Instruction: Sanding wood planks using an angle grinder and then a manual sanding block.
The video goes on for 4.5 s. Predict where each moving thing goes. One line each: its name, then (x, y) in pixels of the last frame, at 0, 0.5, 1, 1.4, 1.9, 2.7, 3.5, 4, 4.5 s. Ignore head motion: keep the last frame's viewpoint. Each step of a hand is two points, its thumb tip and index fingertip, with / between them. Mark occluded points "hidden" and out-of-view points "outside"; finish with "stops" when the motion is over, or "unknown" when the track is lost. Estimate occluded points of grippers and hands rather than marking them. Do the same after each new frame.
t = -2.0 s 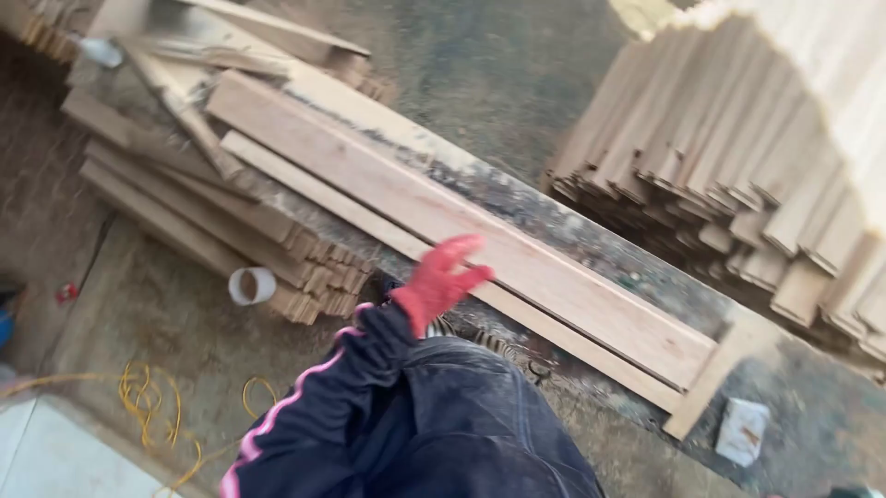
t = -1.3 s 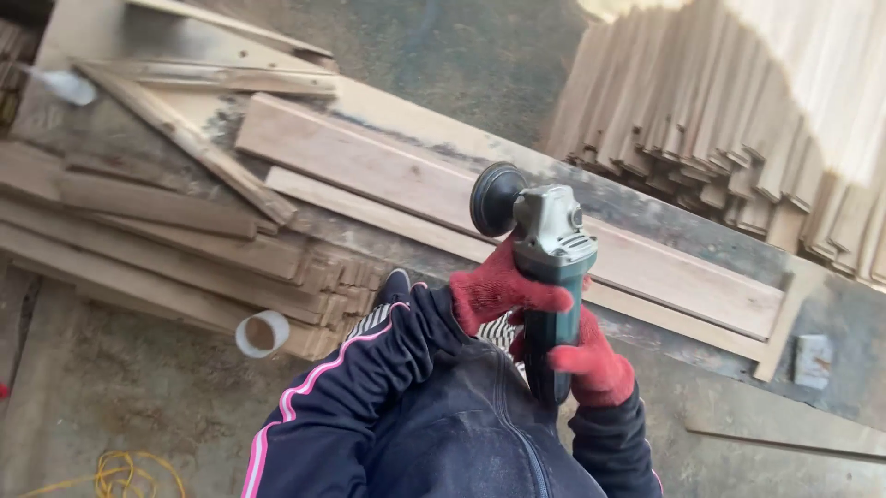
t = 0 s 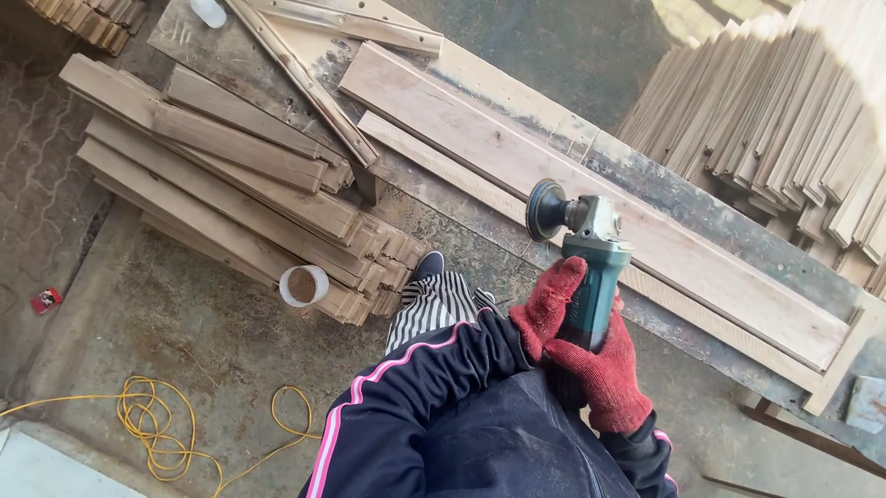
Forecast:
teal angle grinder: (590, 277) (611, 279) (663, 267) (666, 277) (615, 260) (535, 191) (509, 172) (419, 124) (445, 142)
left hand: (577, 265)/(607, 270) (593, 265)/(620, 262) (651, 250)/(678, 263) (677, 257)/(691, 269) (629, 262)/(636, 244) (555, 211)/(542, 197) (537, 214)/(521, 193) (452, 158)/(438, 146) (476, 175)/(463, 158)
right hand: (554, 348)/(573, 310) (548, 336)/(597, 311) (591, 322)/(644, 307) (588, 324)/(648, 314) (560, 318)/(616, 295) (490, 258)/(524, 256) (476, 236)/(499, 232) (388, 196)/(416, 184) (408, 209)/(435, 200)

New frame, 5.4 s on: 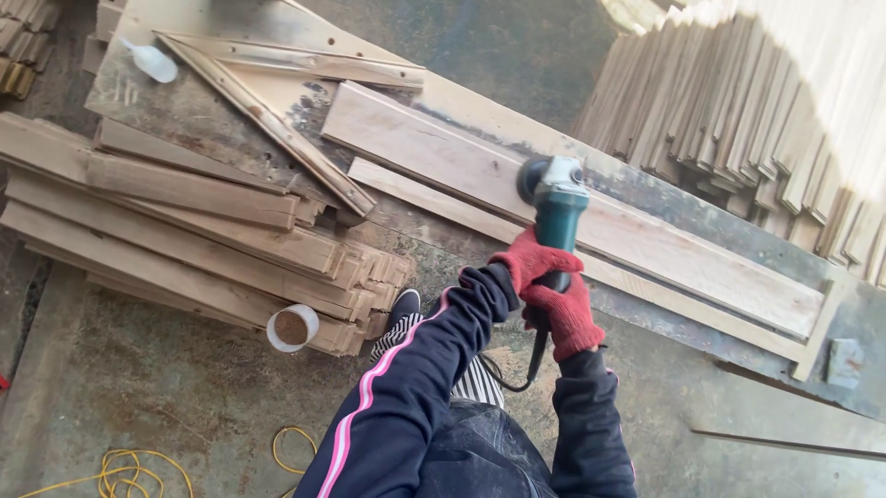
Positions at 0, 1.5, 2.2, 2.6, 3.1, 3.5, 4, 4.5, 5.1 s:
teal angle grinder: (556, 221) (469, 194) (513, 219) (361, 172) (464, 218) (385, 158) (434, 186) (453, 183) (456, 201)
left hand: (578, 265)/(557, 236) (500, 232)/(481, 209) (538, 263)/(519, 236) (403, 205)/(384, 191) (489, 255)/(472, 228) (427, 192)/(408, 181) (470, 223)/(452, 203) (486, 218)/(466, 204) (491, 240)/(474, 223)
right hand: (521, 290)/(542, 278) (441, 271)/(465, 258) (479, 289)/(502, 280) (352, 261)/(379, 237) (429, 294)/(452, 284) (380, 244)/(402, 220) (414, 267)/(437, 252) (442, 273)/(460, 251) (437, 282)/(457, 268)

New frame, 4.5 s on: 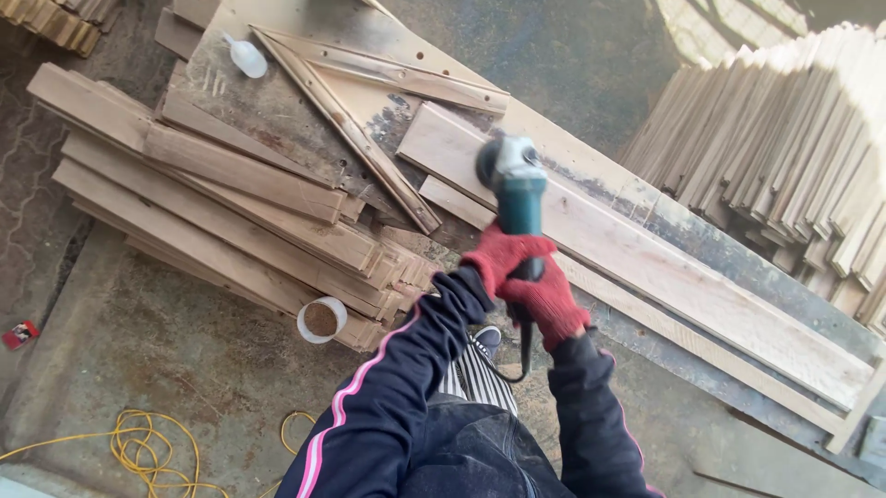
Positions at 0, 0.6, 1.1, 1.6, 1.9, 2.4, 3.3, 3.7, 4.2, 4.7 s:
teal angle grinder: (519, 202) (518, 219) (565, 246) (564, 247) (513, 209) (478, 180) (461, 182) (518, 203) (436, 153) (439, 173)
left hand: (549, 243)/(526, 223) (549, 265)/(529, 243) (589, 291)/(565, 262) (592, 287)/(565, 262) (547, 249)/(524, 229) (518, 208)/(491, 198) (503, 214)/(480, 203) (547, 237)/(522, 219) (482, 183)/(455, 174) (486, 202)/(459, 189)
right hand: (496, 290)/(513, 270) (490, 299)/(509, 286) (524, 317)/(544, 305) (529, 325)/(546, 313) (499, 294)/(514, 279) (473, 273)/(490, 249) (460, 269)/(475, 249) (497, 289)/(513, 274) (441, 250)/(459, 226) (442, 263)/(458, 237)

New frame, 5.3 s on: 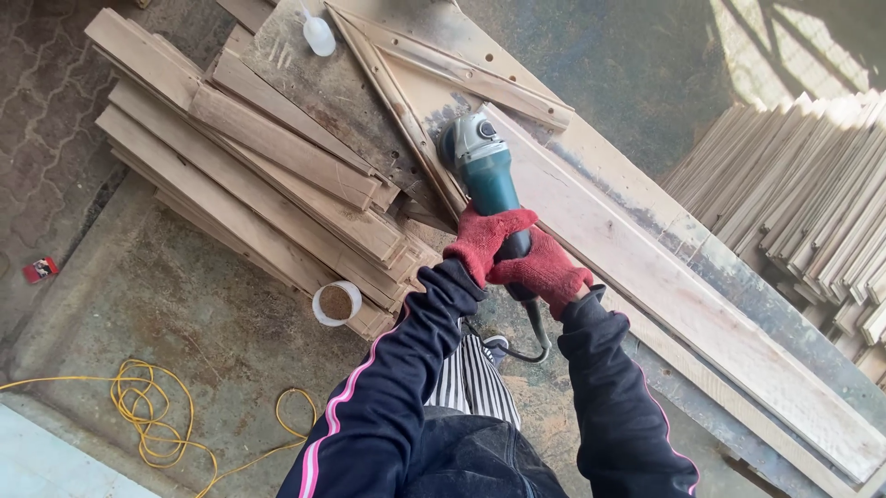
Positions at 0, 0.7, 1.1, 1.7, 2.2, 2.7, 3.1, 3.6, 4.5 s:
teal angle grinder: (490, 183) (549, 185) (628, 308) (530, 210) (589, 256) (610, 271) (493, 166) (548, 213) (690, 365)
left hand: (538, 213)/(508, 197) (576, 224)/(550, 205) (647, 356)/(624, 323) (559, 225)/(538, 211) (612, 276)/(588, 256) (633, 290)/(610, 269) (525, 180)/(503, 173) (575, 225)/(553, 213) (705, 387)/(683, 356)
right hand: (481, 275)/(501, 251) (523, 275)/(536, 261) (590, 376)/(591, 361) (499, 283)/(512, 272) (546, 323)/(557, 314) (568, 326)/(576, 322) (472, 243)/(483, 238) (511, 278)/(523, 275) (639, 401)/(643, 399)

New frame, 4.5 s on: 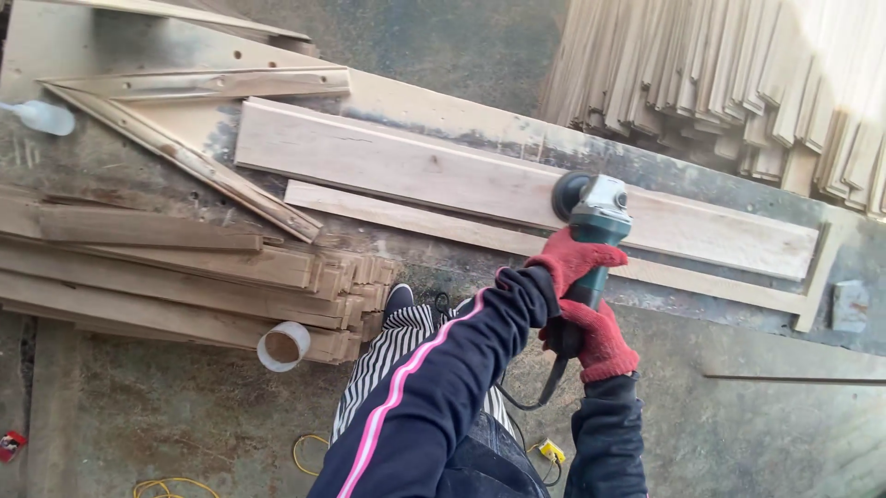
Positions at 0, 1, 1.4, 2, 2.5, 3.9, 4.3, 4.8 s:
teal angle grinder: (592, 243) (491, 217) (427, 206) (407, 212) (463, 229) (298, 201) (436, 222) (294, 190)
left hand: (618, 257)/(596, 234) (514, 226)/(496, 211) (461, 217)/(443, 205) (442, 220)/(425, 208) (491, 241)/(472, 225) (342, 199)/(327, 195) (459, 230)/(445, 214) (328, 191)/(317, 188)
right hand: (547, 306)/(556, 301) (462, 294)/(476, 285) (414, 291)/(428, 277) (398, 294)/(413, 278) (433, 313)/(447, 301) (306, 289)/(323, 265) (402, 311)/(418, 297) (296, 283)/(314, 261)

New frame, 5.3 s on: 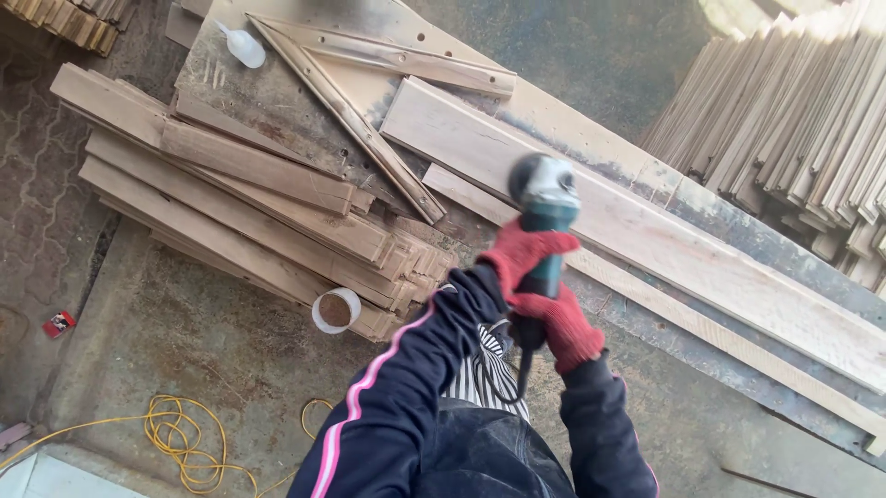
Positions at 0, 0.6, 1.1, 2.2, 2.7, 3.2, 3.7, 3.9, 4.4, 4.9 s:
teal angle grinder: (545, 225) (466, 179) (475, 156) (423, 128) (601, 226) (441, 133) (523, 178) (592, 230) (424, 145) (541, 198)
left hand: (570, 237)/(553, 222) (498, 186)/(479, 177) (504, 160)/(485, 157) (460, 138)/(440, 136) (631, 245)/(605, 227) (474, 140)/(455, 138) (548, 188)/(526, 176) (619, 243)/(596, 224) (456, 154)/(436, 146) (567, 218)/(547, 205)
right hand: (499, 302)/(513, 289) (444, 254)/(459, 243) (453, 233)/(467, 223) (413, 214)/(427, 200) (552, 290)/(559, 285) (425, 214)/(436, 204) (489, 258)/(498, 249) (555, 297)/(554, 292) (417, 225)/(428, 212) (516, 277)/(524, 262)

